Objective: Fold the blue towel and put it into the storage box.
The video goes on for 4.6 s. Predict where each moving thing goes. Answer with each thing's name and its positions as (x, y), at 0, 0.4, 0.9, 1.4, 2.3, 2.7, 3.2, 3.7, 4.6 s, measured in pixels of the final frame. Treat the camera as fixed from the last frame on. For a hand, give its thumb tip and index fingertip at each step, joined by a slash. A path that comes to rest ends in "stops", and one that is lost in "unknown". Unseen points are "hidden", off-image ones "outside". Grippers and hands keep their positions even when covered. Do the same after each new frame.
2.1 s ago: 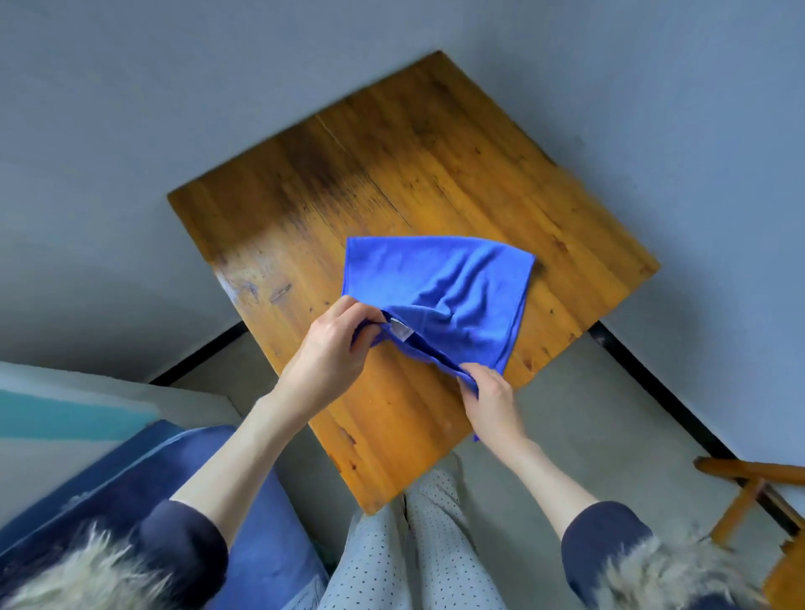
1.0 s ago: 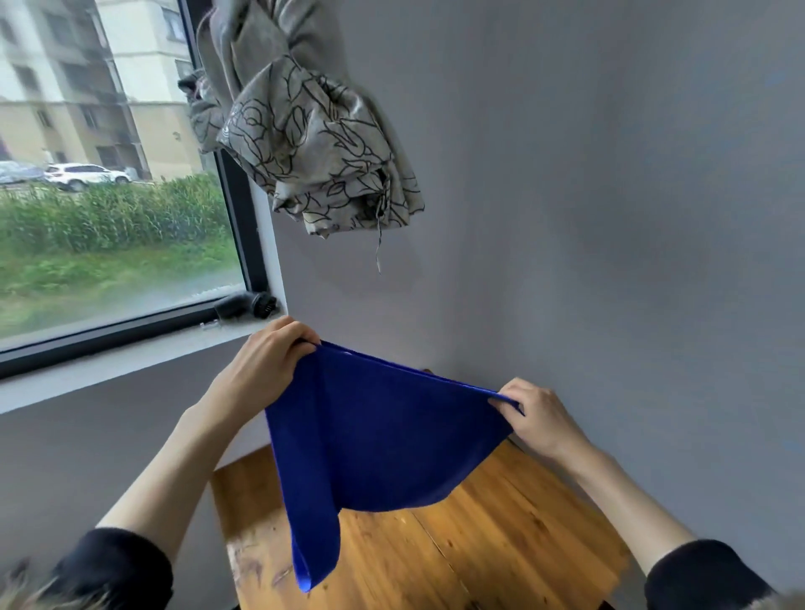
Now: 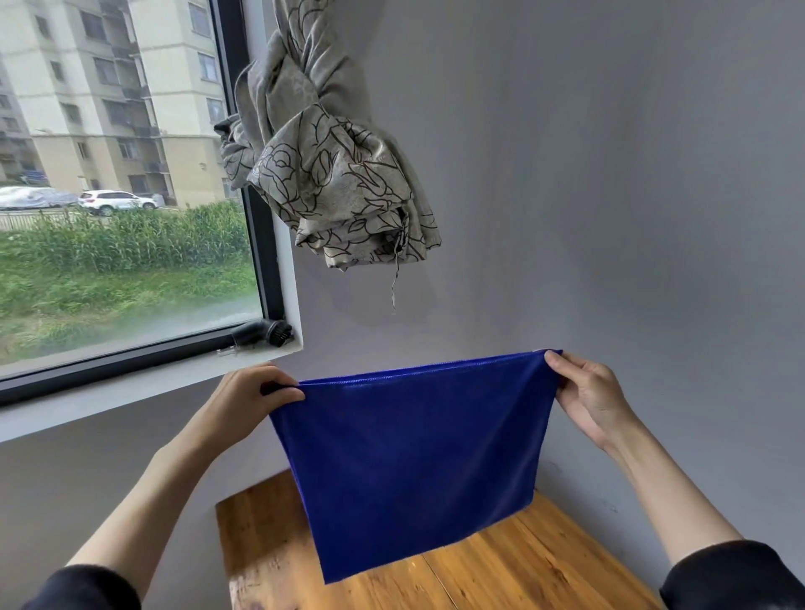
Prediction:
blue towel: (418, 455) (425, 471) (417, 467) (427, 481) (418, 522) outside outside stops
left hand: (299, 391)/(302, 395) (283, 385)/(297, 383) (275, 394)/(294, 391) (278, 397)/(292, 392) (275, 533)/(298, 527) outside outside outside outside
right hand: (542, 356)/(532, 357) (548, 355)/(542, 349) (545, 361)/(544, 356) (550, 369)/(546, 360) (521, 495)/(516, 492) outside outside (497, 606)/(494, 600) outside

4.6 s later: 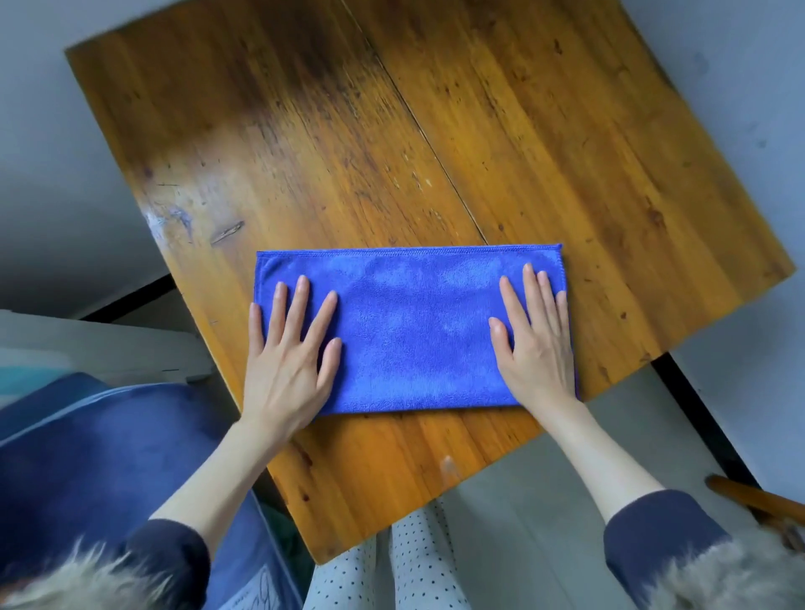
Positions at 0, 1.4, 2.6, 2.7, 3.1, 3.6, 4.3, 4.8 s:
blue towel: (413, 328) (310, 298) (394, 289) (392, 289) (398, 289) (399, 287) (398, 284) (400, 292)
left hand: (336, 338)/(329, 294) (155, 353)/(162, 364) (390, 378)/(401, 336) (379, 382)/(394, 328) (390, 372)/(406, 328) (418, 358)/(418, 317) (389, 319)/(388, 276) (342, 329)/(352, 309)
right hand: (496, 317)/(507, 279) (320, 379)/(324, 331) (445, 291)/(451, 321) (439, 290)/(447, 301) (460, 300)/(468, 294) (476, 285)/(480, 250) (433, 293)/(441, 252) (472, 325)/(472, 296)

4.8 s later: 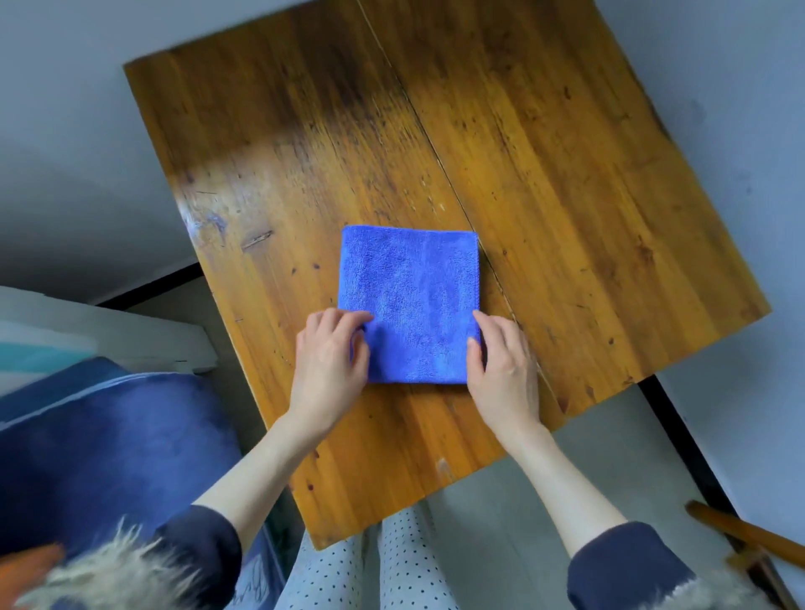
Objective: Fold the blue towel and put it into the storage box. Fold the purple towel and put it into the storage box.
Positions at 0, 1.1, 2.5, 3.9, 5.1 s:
blue towel: (410, 306) (334, 449) outside outside hidden
left hand: (356, 335)/(366, 317) (273, 463)/(263, 437) outside outside unknown
right hand: (473, 340)/(475, 314) (405, 418)/(391, 377) outside outside unknown

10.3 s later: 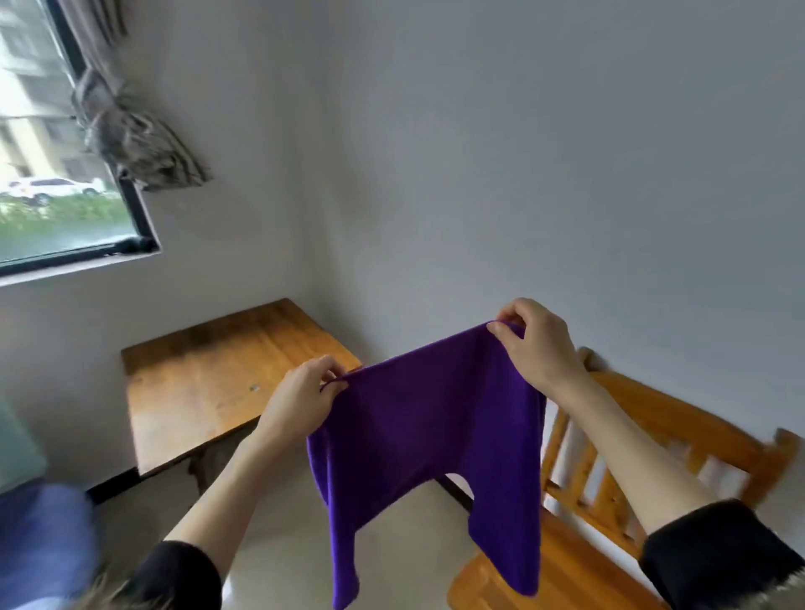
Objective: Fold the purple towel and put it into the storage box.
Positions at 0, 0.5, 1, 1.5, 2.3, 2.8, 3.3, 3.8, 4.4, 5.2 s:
purple towel: (428, 428) (253, 377) (222, 359) (215, 361) (228, 376) (236, 388) (223, 379) (229, 386) stops
left hand: (342, 379)/(345, 378) (148, 355)/(146, 358) (131, 356)/(132, 358) (147, 356)/(152, 358) (159, 382)/(162, 384) (155, 412)/(158, 406) (108, 381)/(111, 385) (134, 421)/(132, 425) (124, 434)/(113, 443) (147, 433)/(134, 426)
right hand: (491, 323)/(496, 327) (298, 275)/(322, 289) (272, 283)/(283, 289) (262, 298)/(272, 303) (245, 331)/(249, 331) (202, 393)/(204, 384) (201, 396)/(202, 386) (195, 398)/(200, 384) (182, 416)/(184, 397) (203, 415)/(204, 403)

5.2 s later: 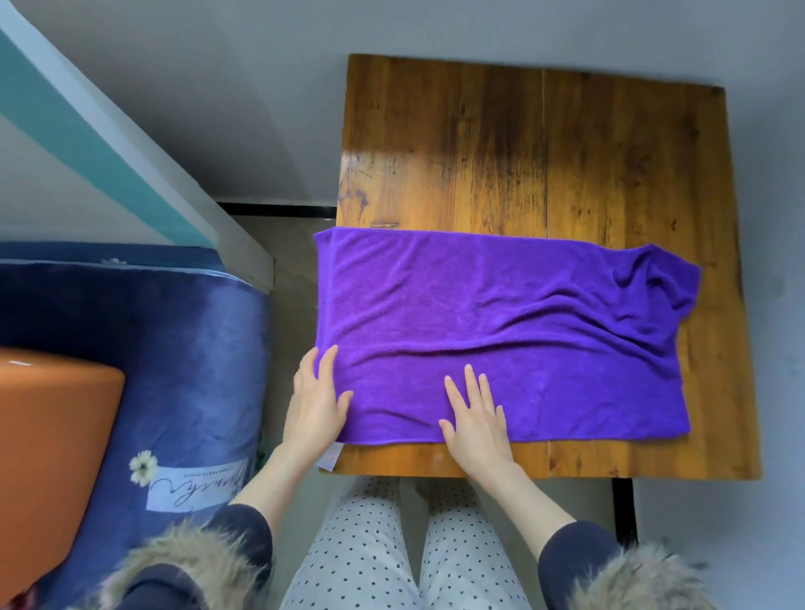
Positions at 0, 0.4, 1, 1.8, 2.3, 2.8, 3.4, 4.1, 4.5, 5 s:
purple towel: (503, 337) (511, 340) (500, 343) (551, 335) (545, 328) (580, 338) (640, 343) (678, 379) (712, 383) (615, 418)
left hand: (347, 391)/(331, 347) (371, 431)/(336, 391) (512, 410)/(517, 362) (603, 369)/(648, 354) (610, 374)/(617, 368) (665, 381)/(713, 374) (782, 423)/(776, 413) (789, 264)/(784, 261) outside (702, 193)/(713, 199)
right hand: (441, 415)/(450, 371) (475, 444)/(477, 399) (634, 423)/(638, 408) (643, 421)/(646, 414) (638, 391)/(636, 407) (714, 419)/(737, 410) (782, 441)/(785, 444) outside outside outside

